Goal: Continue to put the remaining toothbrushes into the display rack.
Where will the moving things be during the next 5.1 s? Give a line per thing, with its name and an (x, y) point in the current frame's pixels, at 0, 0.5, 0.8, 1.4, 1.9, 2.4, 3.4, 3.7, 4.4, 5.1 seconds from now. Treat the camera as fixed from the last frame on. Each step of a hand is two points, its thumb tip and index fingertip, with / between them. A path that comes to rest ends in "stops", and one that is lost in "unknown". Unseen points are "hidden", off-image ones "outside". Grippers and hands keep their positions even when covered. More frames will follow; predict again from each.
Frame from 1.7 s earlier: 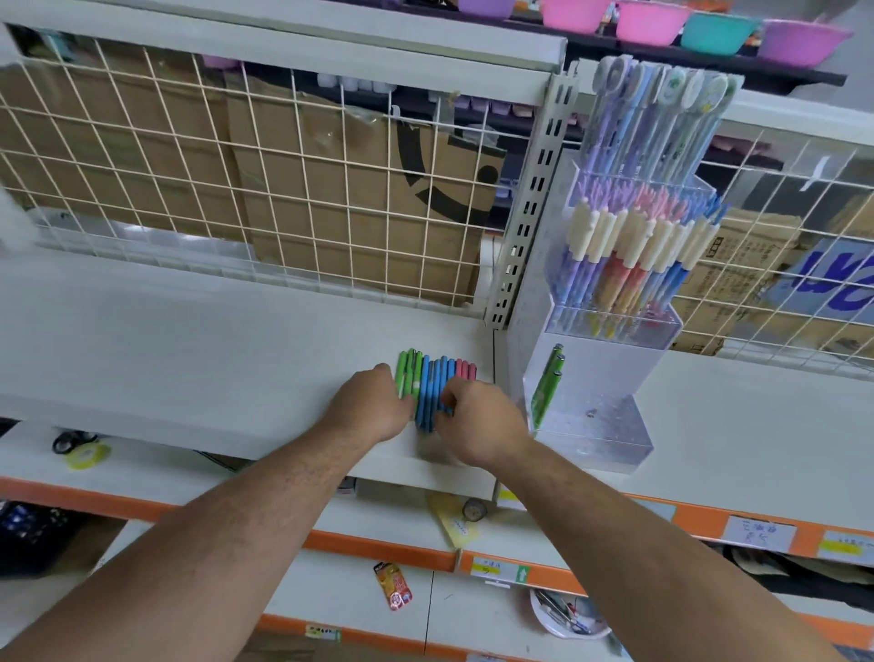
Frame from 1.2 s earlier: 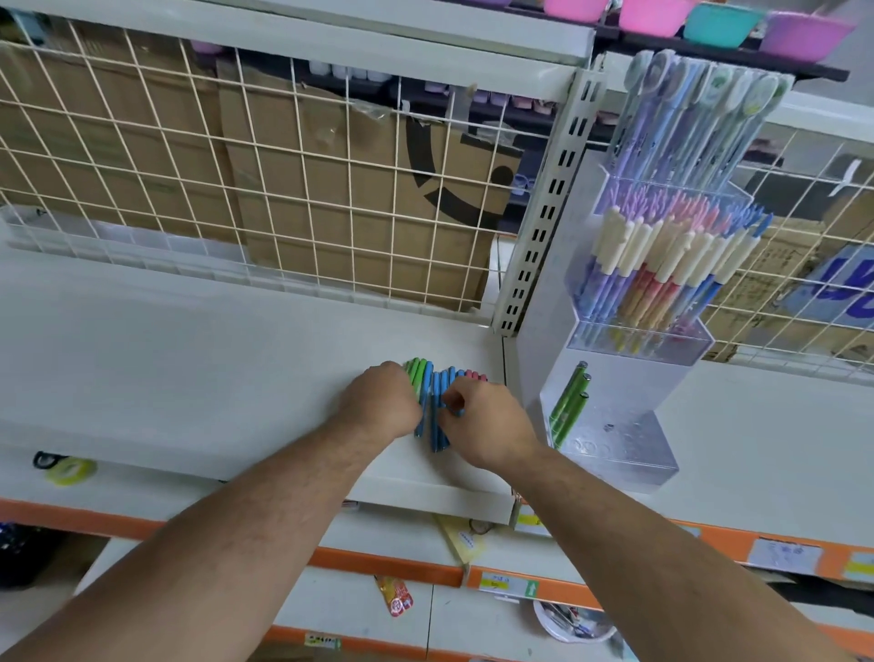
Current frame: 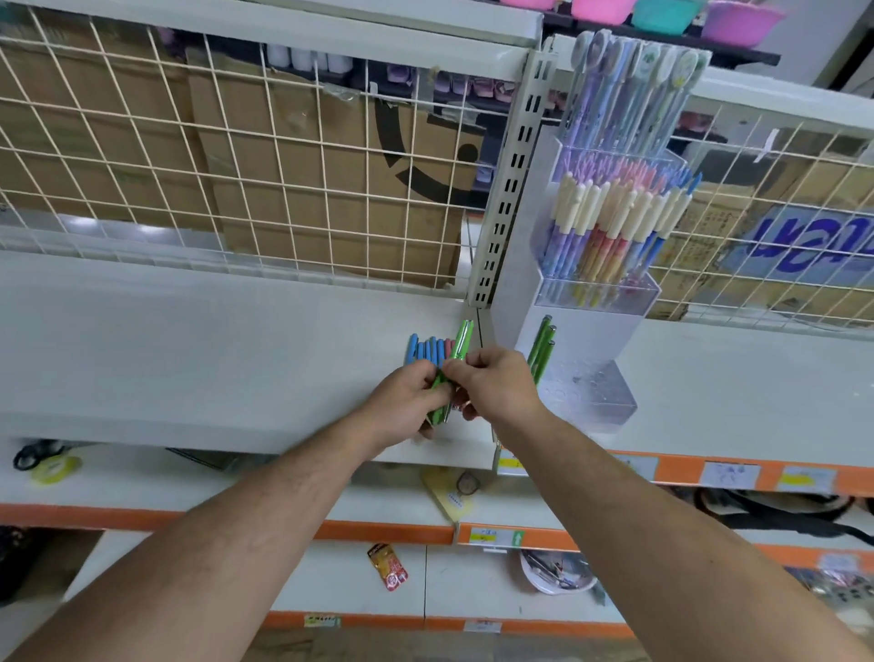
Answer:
green pen: (462, 348) (502, 381) (560, 393) (591, 337) (560, 335) (550, 346) stops
green pen: (449, 371) (484, 414) (495, 398) (486, 382) (485, 390) (485, 391) (578, 368) (587, 340) (555, 354) (548, 362)
green pen: hidden (496, 394) (507, 384) (494, 364) (494, 372) (495, 372) (500, 385) (485, 391) (484, 390) (516, 402)
left hand: (447, 385)/(445, 390) (494, 421)/(498, 415) (511, 406)/(506, 405) (498, 385)/(499, 391) (495, 396)/(496, 391) (497, 396)/(496, 392) (503, 388)/(513, 378) (486, 389)/(491, 390) (486, 390)/(490, 393) (519, 406)/(531, 411)
right hand: (445, 364)/(458, 382) (493, 395)/(509, 408) (550, 401)/(559, 402) (595, 333)/(590, 341) (557, 329)/(558, 342) (547, 347)/(550, 360) (586, 343)/(600, 360) (593, 324)/(601, 336) (555, 358)/(561, 361) (547, 389)/(558, 397)

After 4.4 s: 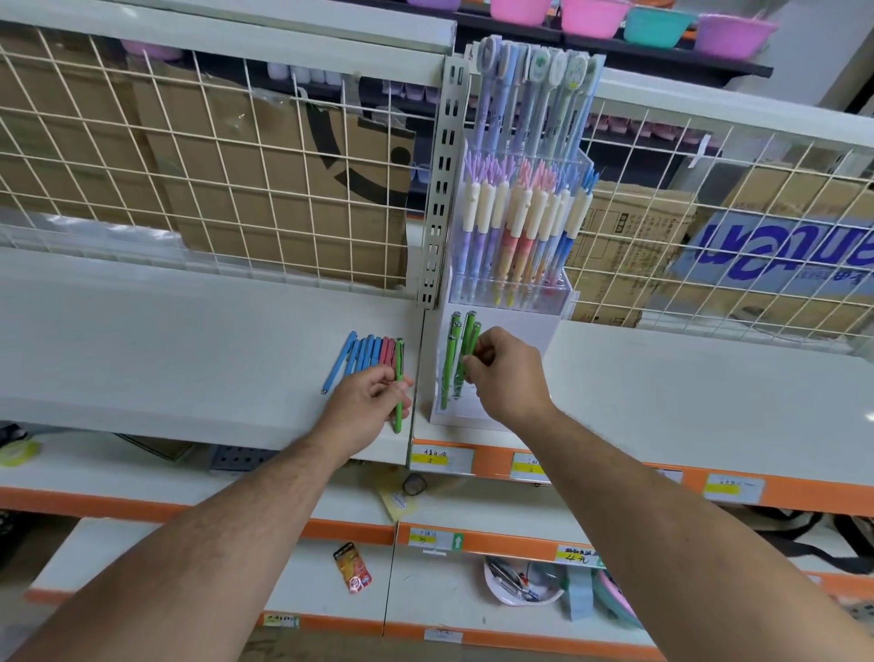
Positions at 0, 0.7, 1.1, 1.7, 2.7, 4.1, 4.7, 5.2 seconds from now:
green pen: (399, 385) (415, 394) (460, 383) (472, 358) (465, 372) stops
blue pen: hidden hidden hidden hidden hidden hidden (336, 330) (391, 342)
blue pen: hidden hidden hidden hidden hidden hidden (328, 339) (383, 364)
blue pen: (339, 362) (339, 362) (339, 362) (339, 362) (339, 362) (344, 345) (316, 339) (367, 380)
left hand: (400, 385)/(406, 388) (422, 400)/(426, 404) (435, 404)/(439, 397) (409, 419)/(416, 415) (374, 395)/(381, 398) (313, 372)/(319, 362) (314, 364)/(314, 367) (376, 382)/(394, 376)
right hand: (469, 355)/(474, 358) (446, 383)/(454, 391) (464, 361)/(477, 376) (473, 344)/(480, 354) (408, 422)/(415, 428) (365, 363)/(364, 369) (364, 383)/(362, 388) (381, 363)/(385, 374)

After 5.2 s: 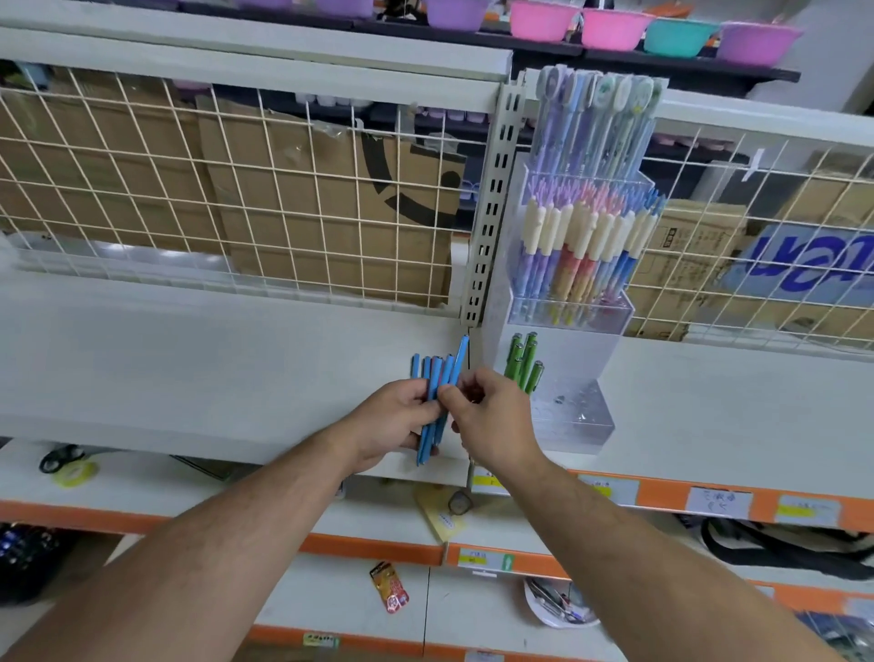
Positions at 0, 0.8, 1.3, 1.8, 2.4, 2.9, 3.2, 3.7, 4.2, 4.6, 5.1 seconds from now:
blue pen: (457, 366) (583, 396) (557, 353) (537, 368) (549, 368) stops
blue pen: (445, 386) (472, 389) (476, 394) (477, 394) (485, 403) (523, 412) (578, 403) (562, 356) (555, 358) (546, 370) (541, 386)
blue pen: (430, 403) (466, 396) (471, 397) (470, 399) (478, 411) (516, 432) (484, 415) (469, 410) stops
left hand: (439, 405)/(456, 398) (471, 390)/(483, 386) (475, 390)/(484, 381) (474, 390)/(483, 382) (478, 404)/(489, 393) (517, 430)/(528, 415) (482, 399)/(492, 407) (472, 394)/(476, 408) stops
right hand: (446, 386)/(450, 397) (570, 401)/(575, 412) (549, 355)/(549, 360) (531, 373)/(536, 380) (536, 421)/(546, 431) (526, 439)/(537, 422) (566, 407)/(565, 391) (554, 362)/(552, 366) (547, 363)/(548, 370) (539, 372)/(541, 378) (552, 382)/(547, 378)

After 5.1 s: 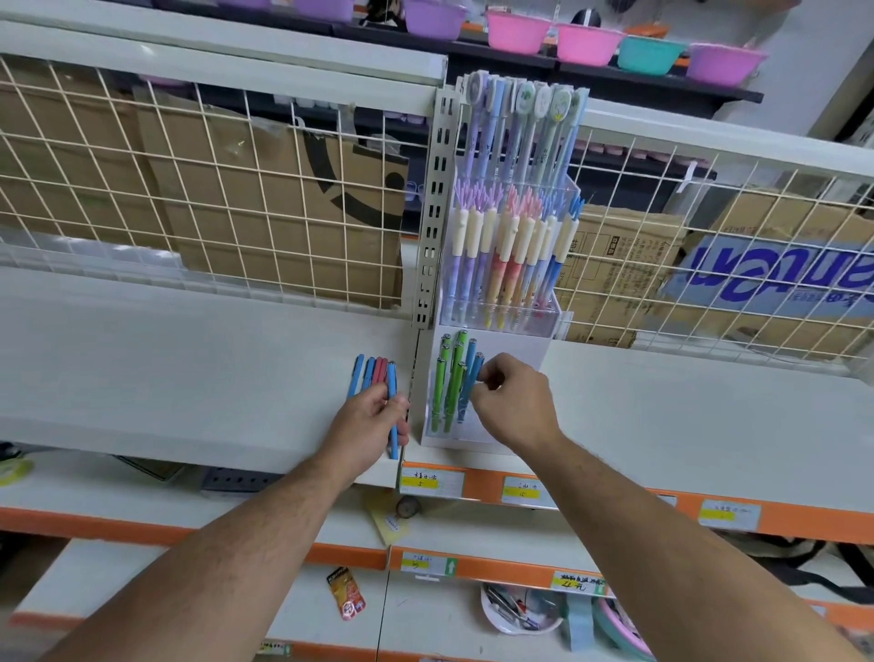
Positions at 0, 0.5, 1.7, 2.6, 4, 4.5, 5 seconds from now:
blue pen: (393, 408) (392, 408) (392, 408) (509, 381) (468, 398) stops
blue pen: (369, 374) (369, 374) (369, 374) (369, 374) (369, 374) (369, 374) (350, 366)
left hand: (401, 394)/(406, 407) (399, 394)/(406, 406) (400, 391)/(406, 403) (410, 438)/(420, 434) (368, 408)/(368, 422) (359, 399)/(375, 387) (320, 392)/(324, 379)
right hand: (482, 383)/(477, 379) (474, 320)/(461, 342) (496, 325)/(479, 335) (513, 360)/(514, 367) (414, 449)/(418, 460) (363, 409)/(358, 405) (361, 397)/(359, 409)

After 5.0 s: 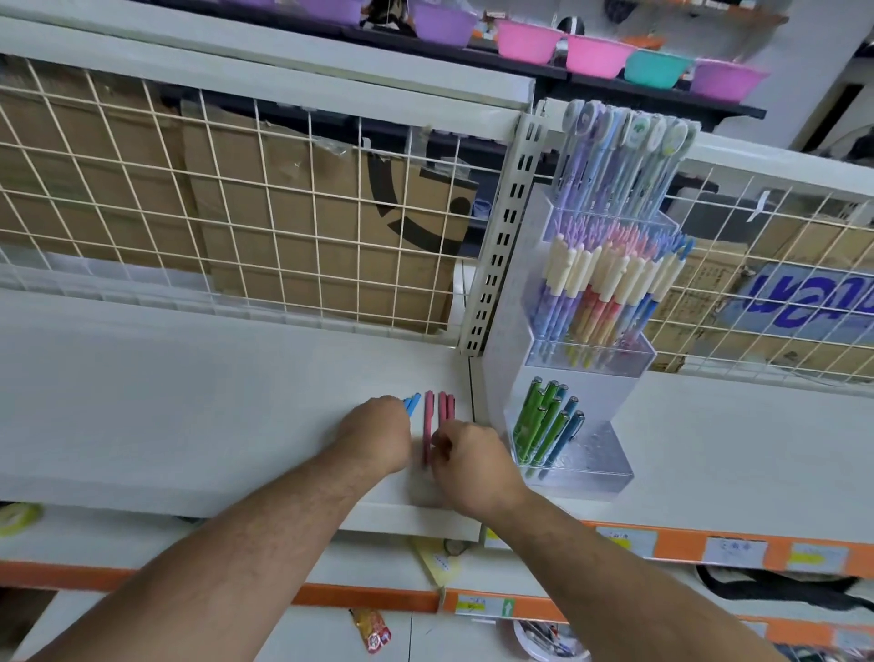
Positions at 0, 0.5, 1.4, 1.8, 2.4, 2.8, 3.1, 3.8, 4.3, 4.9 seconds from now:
blue pen: (412, 404) (449, 397) (626, 433) (597, 402) (570, 417) (574, 408) stops
blue pen: (406, 404) (436, 408) (494, 426) (493, 429) (491, 433) (563, 482) (600, 472) (583, 426) stops
left hand: (386, 435)/(389, 420) (432, 433)/(433, 438) (490, 446)/(512, 436) (488, 459)/(507, 444) (486, 462)/(502, 447) (547, 500)/(568, 489) (571, 502)/(581, 494) (488, 481)/(486, 487) (493, 484)/(492, 479) (473, 475)/(472, 487)
right hand: (439, 444)/(436, 456) (452, 436)/(450, 441) (618, 430)/(630, 446) (589, 398)/(596, 406) (567, 420)/(567, 424) (587, 484)/(594, 488) (590, 479)/(594, 482) (577, 416)/(588, 426) (570, 415)/(573, 424) (534, 518)/(536, 522)

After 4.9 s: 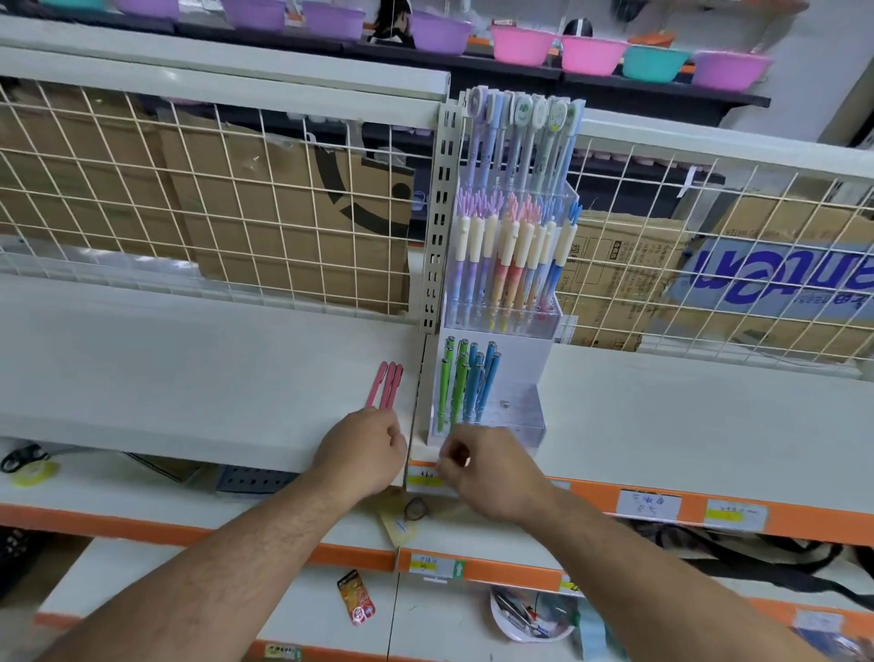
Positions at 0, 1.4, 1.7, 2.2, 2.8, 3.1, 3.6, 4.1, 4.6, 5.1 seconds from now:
pink pen: (395, 386) (363, 359) (368, 362) (383, 367) (488, 437) (537, 399) (525, 361) (502, 375) stops
pink pen: (388, 385) (353, 352) (354, 357) (360, 381) (495, 461) (462, 437) (436, 408) (432, 410) (495, 437) (543, 386)
pink pen: (376, 385) (366, 355) (367, 361) (365, 386) (462, 458) (427, 423) (416, 407) (412, 405) (466, 434) (416, 407)
left hand: (396, 426)/(397, 437) (353, 383)/(367, 366) (353, 385)/(367, 374) (378, 393)/(391, 404) (461, 468)/(475, 457) (429, 434)/(445, 431) (415, 416)/(425, 419) (414, 412)/(429, 416) (464, 453)/(482, 450) (422, 422)/(441, 434)
right hand: (438, 458)/(441, 462) (378, 409)/(381, 407) (383, 410)/(382, 409) (383, 383)/(385, 390) (466, 443)/(479, 451) (523, 392)/(527, 400) (524, 358)/(523, 359) (502, 372)/(503, 376) (504, 420)/(506, 429) (525, 375)/(533, 387)

